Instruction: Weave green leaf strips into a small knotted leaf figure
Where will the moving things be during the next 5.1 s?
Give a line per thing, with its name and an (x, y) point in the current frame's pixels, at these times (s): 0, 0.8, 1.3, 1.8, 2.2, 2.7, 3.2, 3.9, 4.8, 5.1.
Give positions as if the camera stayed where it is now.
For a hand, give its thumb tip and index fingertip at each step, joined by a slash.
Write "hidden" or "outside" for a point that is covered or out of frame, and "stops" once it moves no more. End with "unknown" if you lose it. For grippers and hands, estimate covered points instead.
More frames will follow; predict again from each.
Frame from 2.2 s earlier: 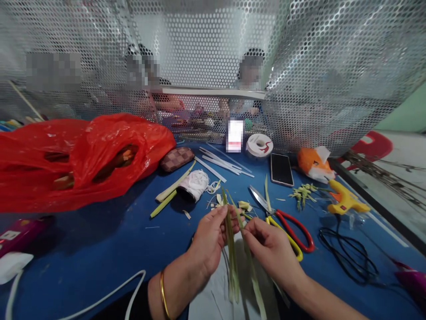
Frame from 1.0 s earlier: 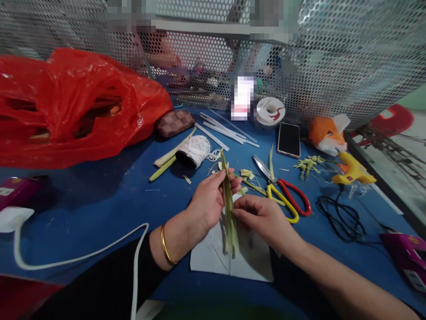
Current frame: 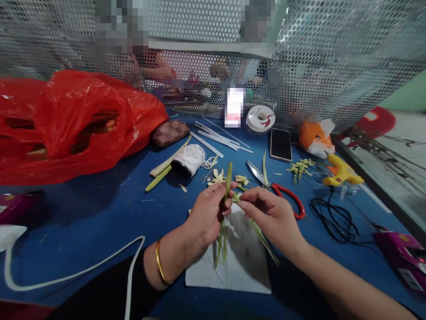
bundle of green leaf strips: (224, 218) (235, 224) (213, 210) (221, 218) (222, 226) (223, 226) (224, 227) (228, 225) (221, 211) (219, 210)
long green leaf strip: (258, 231) (265, 242) (256, 237) (259, 228) (270, 201) (242, 222) (240, 228) (232, 230) (225, 221) (222, 222)
left hand: (233, 183)/(236, 187) (256, 194)/(254, 212) (227, 176)/(228, 179) (234, 184)/(236, 189) (240, 191)/(242, 197) (242, 195)/(245, 200) (241, 193)/(241, 197) (245, 195)/(245, 201) (220, 178)/(225, 176) (218, 176)/(224, 175)
right hand: (239, 203)/(241, 205) (248, 190)/(253, 198) (238, 203)/(241, 206) (254, 187)/(257, 196) (282, 172)/(281, 177) (256, 188)/(257, 195) (242, 196)/(247, 203) (244, 195)/(248, 204) (220, 230)/(233, 240) (219, 235)/(229, 243)

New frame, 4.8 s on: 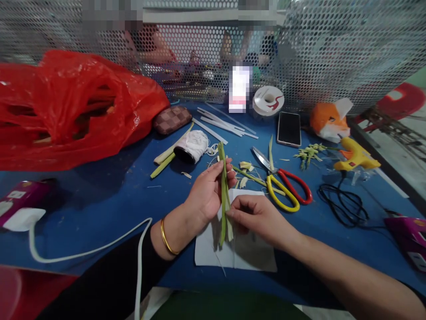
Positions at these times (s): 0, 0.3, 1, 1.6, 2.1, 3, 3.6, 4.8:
bundle of green leaf strips: (224, 196) (222, 194) (229, 202) (237, 210) (233, 217) (233, 214) (229, 216) (184, 198)
short dark green leaf strip: (250, 176) (250, 176) (250, 176) (250, 176) (250, 176) (250, 176) (250, 176) (248, 158)
left hand: (223, 163)/(229, 161) (222, 161)/(227, 159) (241, 168)/(246, 171) (258, 185)/(260, 196) (258, 188)/(259, 199) (263, 190)/(259, 198) (256, 189)/(255, 194) (190, 157)/(189, 156)
right hand: (224, 213)/(236, 222) (223, 217)/(233, 225) (244, 186)/(242, 187) (254, 182)/(255, 185) (254, 186)/(258, 188) (254, 189)/(255, 186) (264, 181)/(261, 177) (261, 174)/(258, 176)

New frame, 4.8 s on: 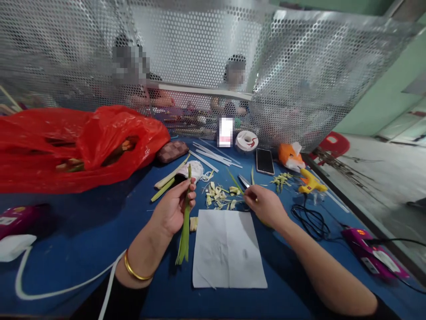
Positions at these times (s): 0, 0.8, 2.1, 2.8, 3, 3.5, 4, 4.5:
bundle of green leaf strips: (186, 216) (187, 219) (180, 209) (194, 213) (196, 217) (190, 218) (194, 220) (189, 217)
spool of white string: (191, 172) (191, 172) (188, 178) (215, 180) (218, 184) (211, 183) (216, 186) (208, 183)
short dark green leaf strip: (237, 183) (229, 204) stops
pale tapered leaf strip: (252, 175) (252, 166) (179, 165) hidden hidden hidden hidden hidden
left hand: (193, 182)/(193, 180) (193, 183)/(195, 183) (176, 178)/(175, 176) (199, 185)/(195, 187) (199, 187)/(195, 186) (189, 187)/(187, 182) (193, 189)/(192, 185) (183, 188)/(185, 181)
right hand: (248, 196)/(246, 199) (252, 176)/(253, 182) (194, 181)/(181, 168) (241, 183)/(241, 174) (237, 187)/(236, 178) (241, 182)/(241, 190) (243, 191)/(245, 194) (253, 182)/(253, 190)

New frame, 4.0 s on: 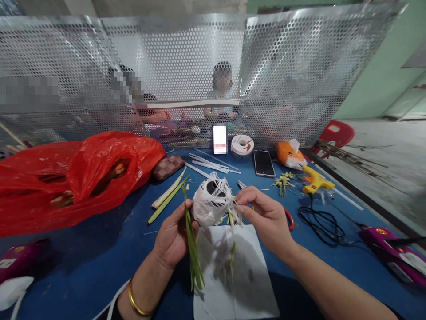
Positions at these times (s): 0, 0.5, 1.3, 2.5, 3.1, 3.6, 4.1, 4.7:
bundle of green leaf strips: (192, 242) (187, 239) (187, 241) (182, 241) (204, 240) (232, 254) (229, 249) (226, 243)
spool of white string: (212, 200) (204, 198) (205, 200) (195, 205) (222, 210) (230, 222) (227, 218) (222, 214)
left hand: (190, 206)/(186, 203) (180, 206)/(179, 200) (183, 205)/(181, 201) (181, 205)/(176, 205) (210, 242)/(215, 243) (221, 255)/(234, 244) unknown
right hand: (237, 206)/(240, 209) (246, 196)/(248, 203) (246, 194)/(244, 193) (240, 205)/(236, 202) (250, 195)/(250, 202) (271, 184)/(265, 175) (249, 199)/(250, 207) (264, 181)/(266, 187)

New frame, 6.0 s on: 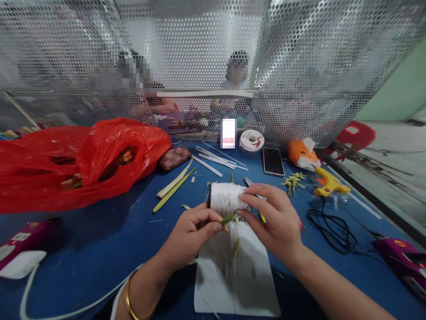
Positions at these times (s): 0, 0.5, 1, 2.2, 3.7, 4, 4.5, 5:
bundle of green leaf strips: (216, 226) (209, 237) (203, 227) (203, 237) (213, 247) (214, 246) (221, 234) (220, 237)
spool of white string: (228, 198) (228, 198) (228, 198) (228, 198) (240, 217) (241, 218) (236, 204) (238, 208)
left hand: (223, 224)/(226, 233) (224, 220)/(224, 230) (213, 207)/(211, 211) (216, 213)/(215, 218) (231, 233)/(230, 240) (231, 232)/(230, 241) (227, 231)/(231, 240) (227, 234)/(233, 240)
right hand: (244, 207)/(243, 201) (238, 219)/(238, 224) (238, 229)/(236, 235) (240, 222)/(236, 221) (253, 200)/(254, 209) (257, 194)/(261, 204) (260, 194)/(255, 190) (264, 185)/(265, 199)

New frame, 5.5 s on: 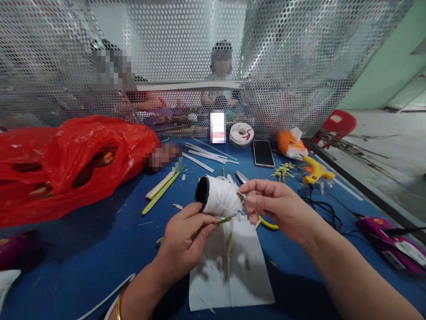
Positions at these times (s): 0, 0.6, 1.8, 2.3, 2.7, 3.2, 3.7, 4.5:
bundle of green leaf strips: (210, 226) (191, 229) (199, 238) (190, 237) (191, 237) (189, 234) stops
spool of white string: (220, 197) (210, 191) (230, 211) (218, 202) (209, 194) stops
left hand: (213, 223)/(221, 227) (204, 206)/(205, 211) (215, 221)/(215, 230) (208, 207)/(204, 213) (207, 206)/(204, 213) (200, 201)/(199, 205) stops
right hand: (244, 197)/(242, 195) (224, 231)/(224, 228) (240, 193)/(234, 175) (240, 196)/(242, 196) (249, 183)/(253, 188) (243, 188)/(247, 194) (236, 195)/(239, 200) (251, 180)/(251, 187)

